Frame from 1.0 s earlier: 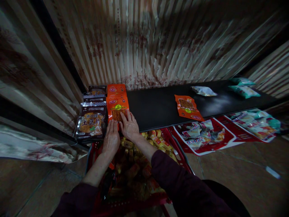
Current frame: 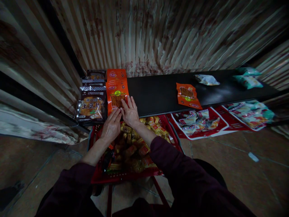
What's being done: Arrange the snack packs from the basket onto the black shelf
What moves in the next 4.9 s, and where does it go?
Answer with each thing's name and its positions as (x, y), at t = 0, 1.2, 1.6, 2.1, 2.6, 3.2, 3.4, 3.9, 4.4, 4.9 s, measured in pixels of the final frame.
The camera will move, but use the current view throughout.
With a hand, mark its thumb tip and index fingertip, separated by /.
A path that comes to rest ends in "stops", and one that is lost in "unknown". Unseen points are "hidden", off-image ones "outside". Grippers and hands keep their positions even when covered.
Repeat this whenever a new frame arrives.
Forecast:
orange snack stick pack: (111, 147) (114, 133) (121, 135) (124, 137) (125, 138) (127, 141) (127, 143) (134, 148) (137, 147) (140, 152)
left hand: (117, 121)/(122, 113) (114, 138)/(114, 133) (122, 140)/(124, 141) (118, 142)/(119, 137) unknown
right hand: (122, 109)/(122, 100) (116, 146)/(117, 133) (122, 146)/(120, 132) (126, 137)/(125, 137) (129, 139)/(128, 137) (135, 139)/(136, 138) (135, 138)/(137, 137) (140, 138)/(141, 137) (143, 147)/(143, 142) (146, 153)/(146, 148)

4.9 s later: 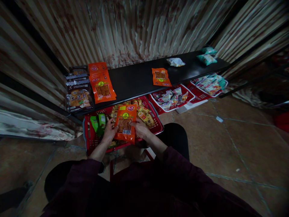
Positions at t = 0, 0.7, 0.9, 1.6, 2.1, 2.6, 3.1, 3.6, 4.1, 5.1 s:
orange snack stick pack: (125, 124) (123, 123) (121, 123) (115, 122) (112, 120) (110, 117) (112, 117) (113, 114) (111, 108) (106, 95)
left hand: (118, 126)/(115, 119) (120, 126)/(122, 122) (119, 127)/(121, 122) (114, 126)/(117, 123) (108, 125)/(111, 122) (106, 123)/(109, 118) (107, 120)/(110, 116) (110, 128)/(109, 118) (108, 118)/(107, 111) (103, 106)/(99, 99)
right hand: (128, 122)/(129, 120) (121, 123)/(120, 119) (119, 123)/(120, 119) (117, 123)/(116, 119) (120, 123)/(117, 119) (121, 122)/(121, 122) (123, 122)/(123, 120) (124, 120)/(125, 119) (122, 114)/(122, 114) (116, 100)/(117, 100)

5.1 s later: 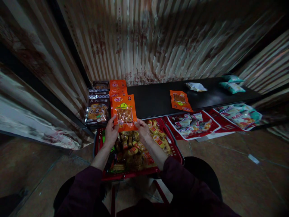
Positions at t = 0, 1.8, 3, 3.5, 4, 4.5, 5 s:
orange snack stick pack: (124, 113) (121, 105) (119, 105) stops
left hand: (119, 125)/(116, 116) (116, 118)/(119, 112) (121, 120)/(120, 113) (124, 121)/(119, 113) (122, 121)/(119, 113) stops

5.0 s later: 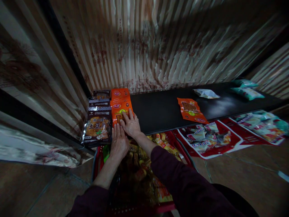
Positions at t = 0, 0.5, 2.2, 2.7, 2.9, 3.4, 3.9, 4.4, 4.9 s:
left hand: (124, 137)/(121, 126) (124, 137)/(121, 126) (124, 130)/(124, 122) (123, 131)/(123, 123) (124, 131)/(124, 122) (128, 132)/(126, 123) (129, 134)/(127, 125) (129, 137)/(129, 128) (132, 161)/(136, 161)

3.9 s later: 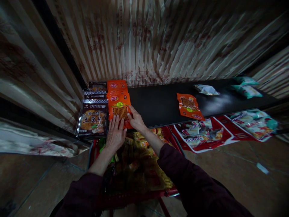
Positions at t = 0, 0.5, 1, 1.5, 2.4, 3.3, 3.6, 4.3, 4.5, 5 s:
small yellow wrapped cake: hidden hidden hidden hidden hidden (142, 154) (139, 152) (140, 148) (139, 146) (137, 148)
left hand: (126, 129)/(123, 120) (125, 132)/(125, 123) (127, 154)/(131, 154) unknown
right hand: (128, 114)/(128, 106) (131, 118)/(131, 109) (136, 154)/(130, 146) (141, 178)/(135, 175) (153, 176)/(148, 164) (148, 154)/(144, 144) (147, 153)/(142, 142) (145, 150)/(142, 143) (147, 148)/(143, 143) (153, 144)/(149, 136)

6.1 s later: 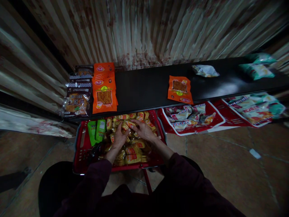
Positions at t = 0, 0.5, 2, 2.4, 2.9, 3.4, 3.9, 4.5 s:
small yellow wrapped cake: (129, 125) (132, 124) (131, 122) (131, 120) (132, 119) (132, 120) (129, 116) (136, 113)
left hand: (129, 129)/(122, 122) (126, 130)/(121, 124) (128, 122)/(128, 123) (128, 120)/(127, 119) (130, 120)/(128, 118) (133, 122)/(132, 120) (132, 121)/(128, 117) (135, 118)/(133, 115)
right hand: (133, 126)/(131, 121) (137, 125)/(136, 119) (134, 126)/(132, 123) (137, 123)/(132, 118) (137, 123)/(134, 116) (132, 127)/(133, 117) (130, 131)/(131, 116) (137, 120)/(137, 113)

